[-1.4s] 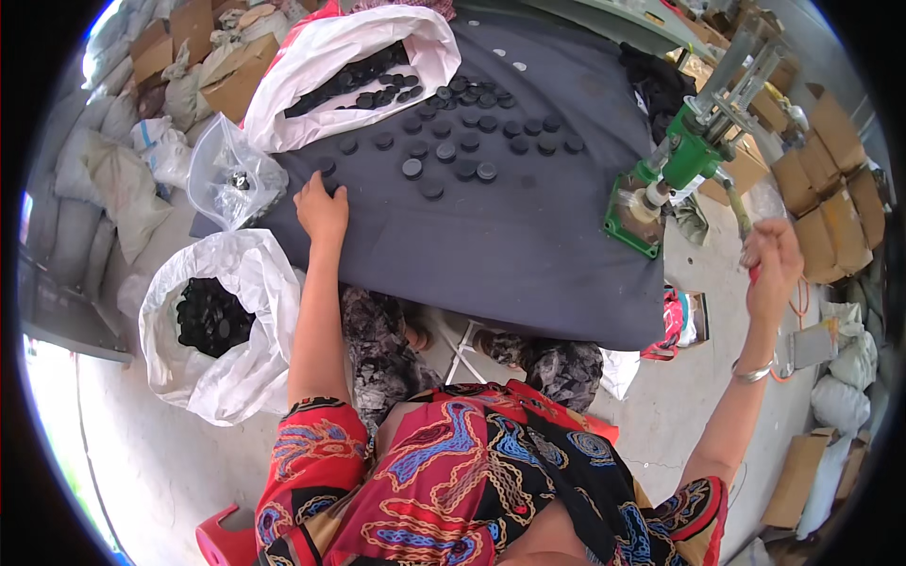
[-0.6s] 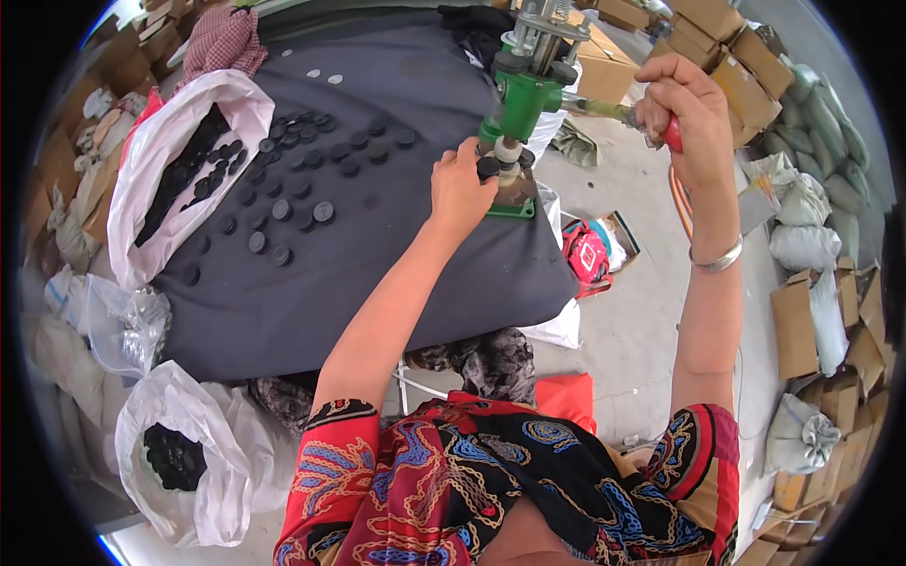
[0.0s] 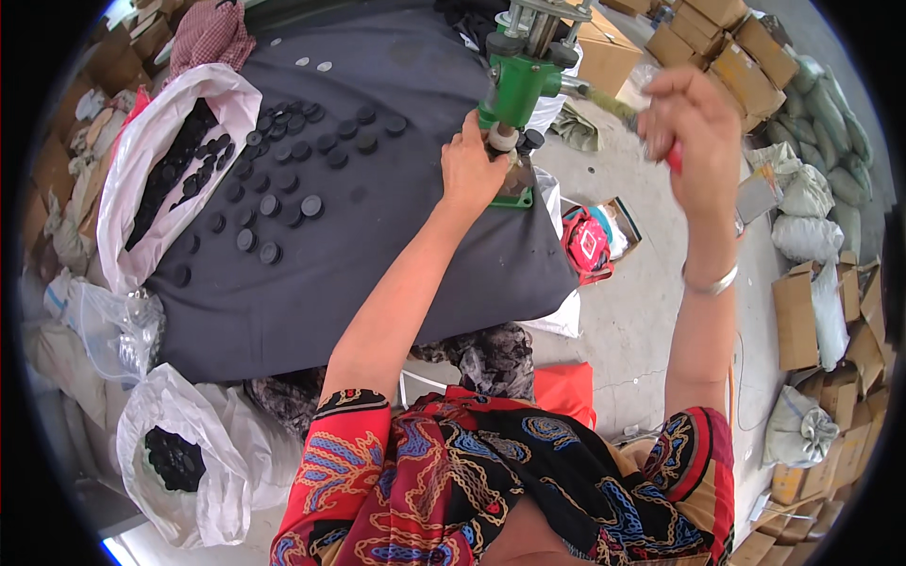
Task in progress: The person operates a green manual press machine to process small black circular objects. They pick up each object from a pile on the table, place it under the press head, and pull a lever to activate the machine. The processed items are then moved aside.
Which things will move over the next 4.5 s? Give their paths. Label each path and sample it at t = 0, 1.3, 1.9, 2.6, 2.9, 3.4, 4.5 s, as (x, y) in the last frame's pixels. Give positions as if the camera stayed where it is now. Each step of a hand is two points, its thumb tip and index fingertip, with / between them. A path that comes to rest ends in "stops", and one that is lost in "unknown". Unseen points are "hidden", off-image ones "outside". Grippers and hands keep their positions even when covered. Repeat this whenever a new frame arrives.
press lever with red knob: (623, 112) (634, 89) (634, 94) (603, 167) (606, 149) (633, 103) (613, 125)
small black disc: (180, 275) (421, 178) (499, 150) hidden hidden hidden hidden
small black disc: (269, 253) (269, 253) (269, 253) (269, 253) (271, 247) (330, 218) (494, 150)
left hand: (502, 157)/(478, 117) (436, 187)/(412, 140) (509, 158)/(475, 114) (458, 169)/(433, 126) (283, 240)/(268, 223) (351, 217)/(324, 185) (505, 158)/(470, 113)
right hand: (662, 103)/(644, 92) (666, 49)/(645, 39) (666, 54)/(649, 47) (609, 210)/(604, 205) (620, 185)/(613, 179) (666, 73)/(646, 62) (642, 146)/(628, 137)

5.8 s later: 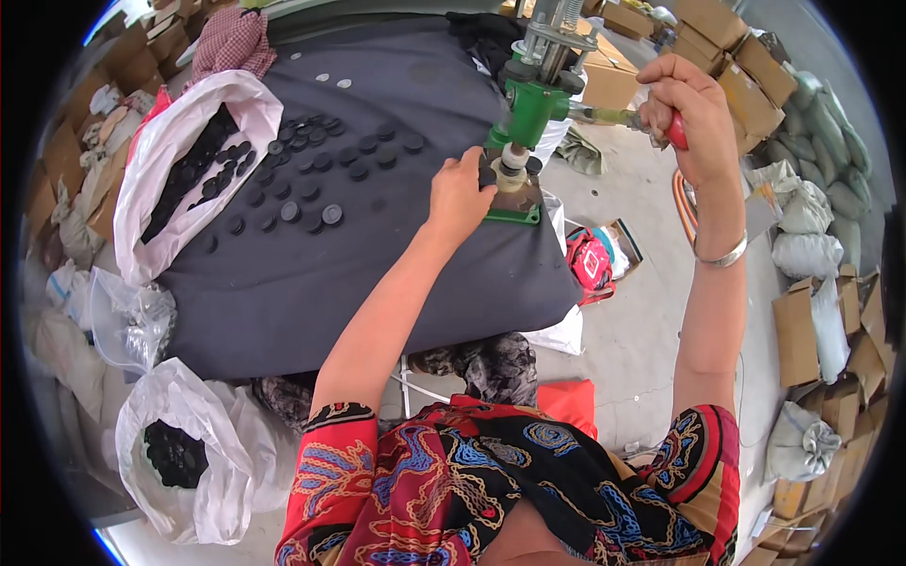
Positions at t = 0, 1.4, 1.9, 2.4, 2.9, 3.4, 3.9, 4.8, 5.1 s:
press lever with red knob: (630, 119) (629, 118) (632, 92) (633, 88) (621, 136) (606, 161) (629, 117) stops
small black disc: hidden hidden (482, 171) (504, 168) (507, 170) hidden hidden hidden hidden
small black disc: (311, 222) (311, 222) (311, 222) (311, 222) (311, 222) (315, 226) (319, 230) (502, 167) (507, 167)
left hand: (491, 188)/(479, 150) (442, 221)/(441, 198) (487, 182)/(479, 158) (508, 176)/(493, 138) (514, 180)/(487, 138) (331, 213)/(323, 194) (324, 237)/(318, 221) (505, 176)/(494, 154) (511, 175)/(496, 148)
right hand: (657, 86)/(640, 79) (663, 82)/(646, 75) (656, 42)/(643, 40) (660, 39)/(649, 38) (654, 136)/(638, 127) (620, 192)/(611, 187) (657, 79)/(640, 74) (660, 73)/(643, 67) (657, 90)/(640, 82)

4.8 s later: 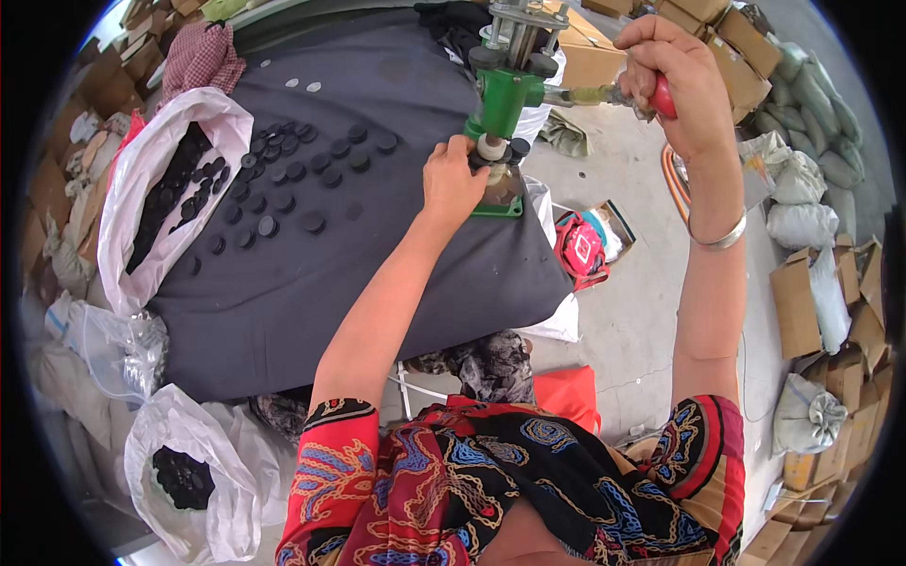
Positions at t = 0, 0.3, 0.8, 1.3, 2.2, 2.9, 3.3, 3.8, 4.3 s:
press lever with red knob: (609, 95) (606, 102) (582, 157) (605, 105) (608, 92) (581, 164) (587, 129) (603, 95) (607, 87)
small black disc: (313, 222) (313, 222) (315, 231) (318, 240) (478, 161) hidden hidden hidden hidden
small black disc: (331, 178) (331, 178) (331, 178) (331, 178) (331, 178) (332, 181) (333, 183) (338, 178) (470, 165)
left hand: (483, 169)/(469, 147) (490, 167)/(471, 140) (335, 208)/(327, 190) (327, 240)/(317, 211) (481, 173)/(463, 137) (388, 165)/(378, 141) (356, 201)/(351, 182) (345, 187)/(337, 173) (473, 176)/(460, 141)
right hand: (639, 48)/(620, 43) (637, 68)/(617, 60) (590, 203)/(583, 197) (635, 74)/(616, 67) (638, 50)/(626, 44) (587, 213)/(578, 211) (617, 145)/(603, 144) (631, 52)/(614, 49) (634, 38)/(624, 36)

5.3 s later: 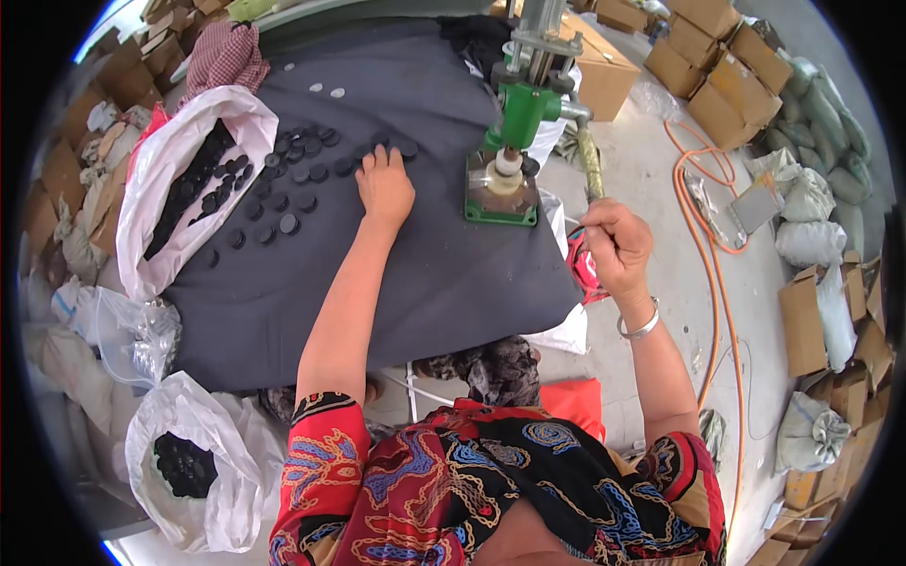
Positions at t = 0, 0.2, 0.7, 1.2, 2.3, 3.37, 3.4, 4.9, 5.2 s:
press lever with red knob: (593, 173) (597, 168) (618, 122) (624, 107) (612, 141) (622, 118) (622, 119) (617, 132) (626, 113)
small black disc: (387, 170) (388, 170) (402, 190) (503, 170) hidden hidden hidden hidden hidden
small black disc: (408, 150) (408, 150) (408, 150) (408, 150) (417, 159) (506, 169) (506, 169) hidden hidden
small black disc: (381, 141) (381, 141) (381, 141) (381, 141) (381, 141) (381, 141) (381, 141) (426, 185) (491, 173)
left hand: (399, 172)/(397, 151) (402, 192)/(403, 173) (414, 200)/(401, 170) (506, 180)/(489, 138) (420, 172)/(416, 151) (510, 179)/(492, 142) (511, 178)/(493, 141) (433, 196)/(428, 164) (495, 186)/(479, 136)
right hand: (594, 223)/(589, 222) (602, 216)/(594, 212) (643, 94)/(626, 90) (648, 61)/(639, 59) (633, 160)/(619, 152) (650, 88)/(632, 83) (650, 89)/(632, 84) (637, 126)/(623, 118) (649, 71)/(633, 66)

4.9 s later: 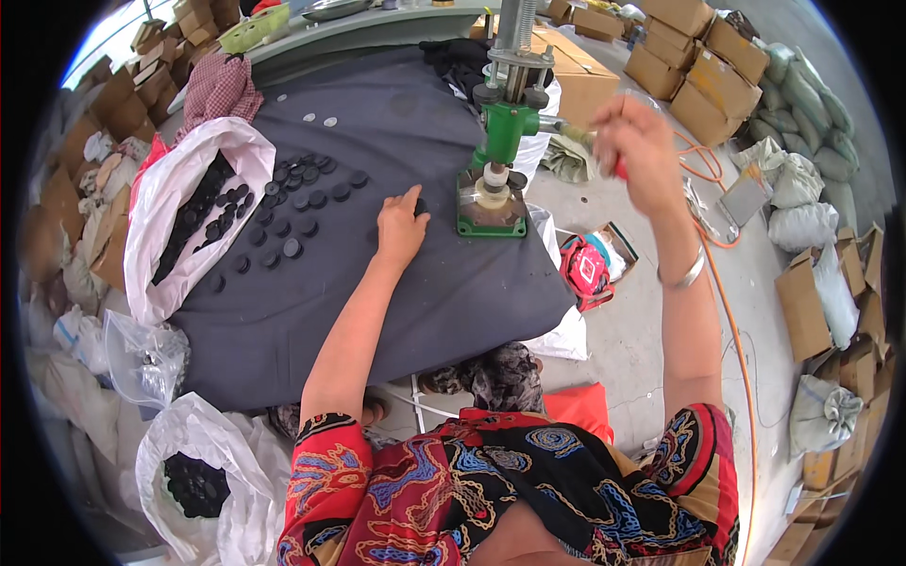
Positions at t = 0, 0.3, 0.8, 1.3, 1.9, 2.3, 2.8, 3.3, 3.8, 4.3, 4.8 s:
press lever with red knob: (586, 139) (593, 120) (591, 121) (574, 181) (574, 176) (592, 117) (590, 115) (575, 182) (576, 178) (593, 114) (590, 111)
small black disc: (418, 207) (477, 190) (493, 184) hidden hidden hidden hidden hidden hidden hidden hidden
small black disc: (358, 178) (358, 178) (358, 178) (376, 193) (399, 212) (477, 192) (491, 185) hidden hidden hidden hidden
small black disc: (340, 191) (340, 191) (340, 191) (340, 191) (340, 191) (340, 191) (340, 191) (340, 191) (396, 192) (466, 197) (490, 185)
left hand: (425, 217)/(418, 186) (482, 202)/(464, 156) (503, 192)/(468, 150) (397, 179)/(388, 155) (402, 221)/(398, 198) (483, 205)/(467, 164) (499, 193)/(469, 153) (402, 181)/(392, 157) (388, 226)/(388, 207) (473, 206)/(458, 169) (497, 194)/(469, 155)
right hand: (605, 131)/(591, 126) (610, 78)/(595, 76) (612, 82)/(597, 79) (581, 235)/(575, 231) (582, 218)/(575, 219) (608, 69)/(594, 66) (611, 69)/(597, 66) (579, 236)/(575, 235) (584, 220)/(579, 224) (610, 66)/(595, 61) (611, 60)/(598, 56)

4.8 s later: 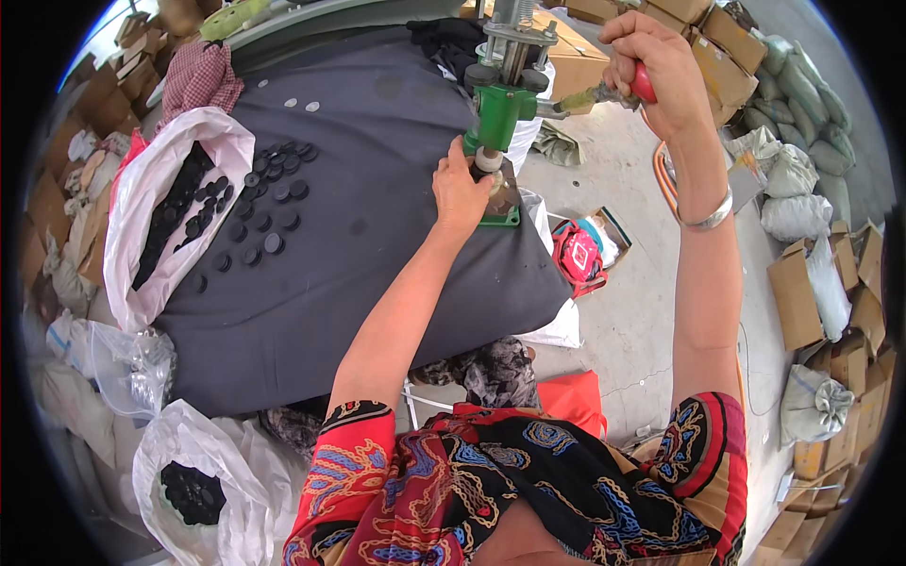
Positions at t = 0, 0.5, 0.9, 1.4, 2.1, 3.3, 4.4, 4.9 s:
press lever with red knob: (595, 95) (573, 172) (570, 167) (574, 167) (584, 115) (577, 134) (591, 104) hidden
small black disc: (299, 188) (299, 188) hidden hidden (330, 189) (478, 174) hidden hidden
small black disc: (287, 219) (287, 219) (287, 219) (287, 219) (287, 219) (287, 219) (345, 228) (476, 171)
left hand: (489, 180)/(459, 138) (440, 180)/(422, 145) (319, 201)/(306, 181) (315, 193)/(309, 176) (338, 193)/(326, 183) (482, 180)/(459, 149) (355, 233)/(340, 214) (485, 183)/(459, 143)
right hand: (620, 42)/(605, 37) (577, 219)/(574, 220) (580, 211)/(575, 213) (582, 210)/(577, 213) (609, 90)/(595, 91) (601, 149)/(588, 144) (609, 56)/(596, 55) unknown

